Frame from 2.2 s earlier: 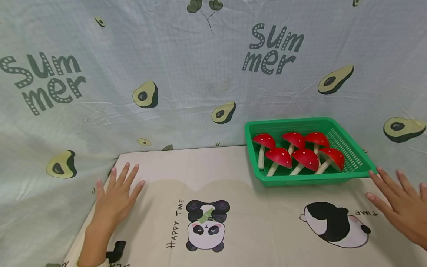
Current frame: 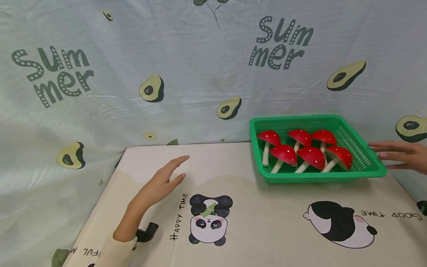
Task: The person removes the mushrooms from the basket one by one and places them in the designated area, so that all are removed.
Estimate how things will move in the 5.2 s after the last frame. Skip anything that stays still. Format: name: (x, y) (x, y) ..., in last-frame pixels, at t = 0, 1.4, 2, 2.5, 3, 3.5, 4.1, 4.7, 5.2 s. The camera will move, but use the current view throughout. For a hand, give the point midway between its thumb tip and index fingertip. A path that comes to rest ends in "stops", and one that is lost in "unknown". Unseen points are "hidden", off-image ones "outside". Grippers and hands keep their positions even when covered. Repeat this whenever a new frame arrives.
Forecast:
left hand: (184, 166) (196, 168) (220, 163) (236, 158) (256, 152) (269, 146) (276, 138) (285, 141) (284, 152)
right hand: (368, 149) (360, 151) stops

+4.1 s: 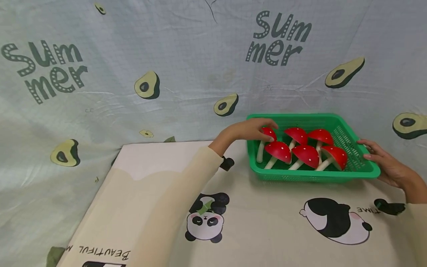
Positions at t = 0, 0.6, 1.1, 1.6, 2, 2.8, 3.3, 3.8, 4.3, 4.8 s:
red-capped toy mushroom: (278, 154) (278, 154) (278, 154) (280, 153) (280, 147) (276, 139) (270, 131) (255, 132) (246, 137) (237, 137)
left hand: (273, 135) (282, 138) (281, 149) (281, 153) (282, 146) (280, 136) (270, 126) (258, 125) (248, 130) (239, 130)

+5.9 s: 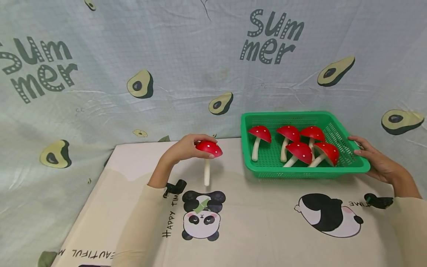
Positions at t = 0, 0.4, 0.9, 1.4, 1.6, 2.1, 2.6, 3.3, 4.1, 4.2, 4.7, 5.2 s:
red-capped toy mushroom: (208, 154) (204, 155) (193, 159) (185, 158) (183, 158) (177, 152) (175, 148) (173, 144) (173, 144) (173, 144) (176, 143) (179, 142)
left hand: (212, 149) (206, 152) (197, 156) (190, 156) (187, 155) (181, 149) (178, 144) (175, 139) (176, 140) (176, 140) (179, 139) (181, 140)

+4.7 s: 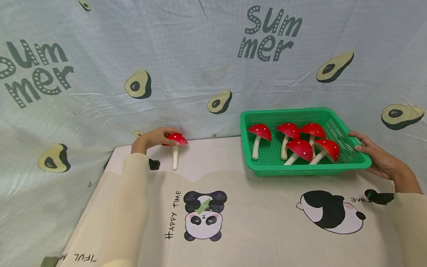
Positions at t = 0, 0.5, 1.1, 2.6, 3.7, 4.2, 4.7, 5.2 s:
left hand: (178, 139) (180, 141) (181, 136) (220, 138) (246, 144) (255, 143) (260, 142) (267, 139)

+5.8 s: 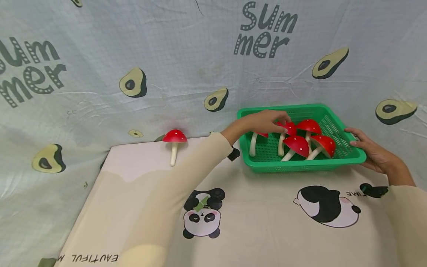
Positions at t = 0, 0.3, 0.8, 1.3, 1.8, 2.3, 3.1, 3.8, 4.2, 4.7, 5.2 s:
red-capped toy mushroom: (296, 147) (296, 147) (296, 147) (296, 147) (298, 148) (295, 149) (284, 144) (280, 141) (279, 137) (273, 134) (266, 129)
left hand: (285, 128) (292, 126) (296, 129) (295, 137) (302, 144) (299, 146) (290, 142) (288, 140) (284, 135) (277, 131) (268, 122)

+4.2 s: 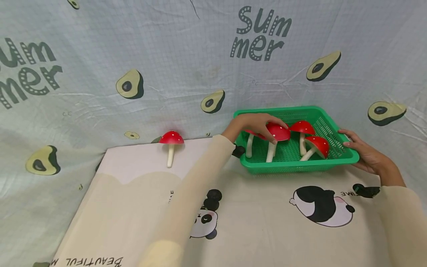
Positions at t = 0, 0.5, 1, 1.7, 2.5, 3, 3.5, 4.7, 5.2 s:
red-capped toy mushroom: (275, 138) (269, 135) (262, 130) (255, 132) (241, 128) (230, 131) (218, 137) (208, 151) (207, 152)
left hand: (279, 136) (273, 132) (264, 123) (257, 125) (244, 121) (232, 123) (221, 130) (210, 144) (209, 146)

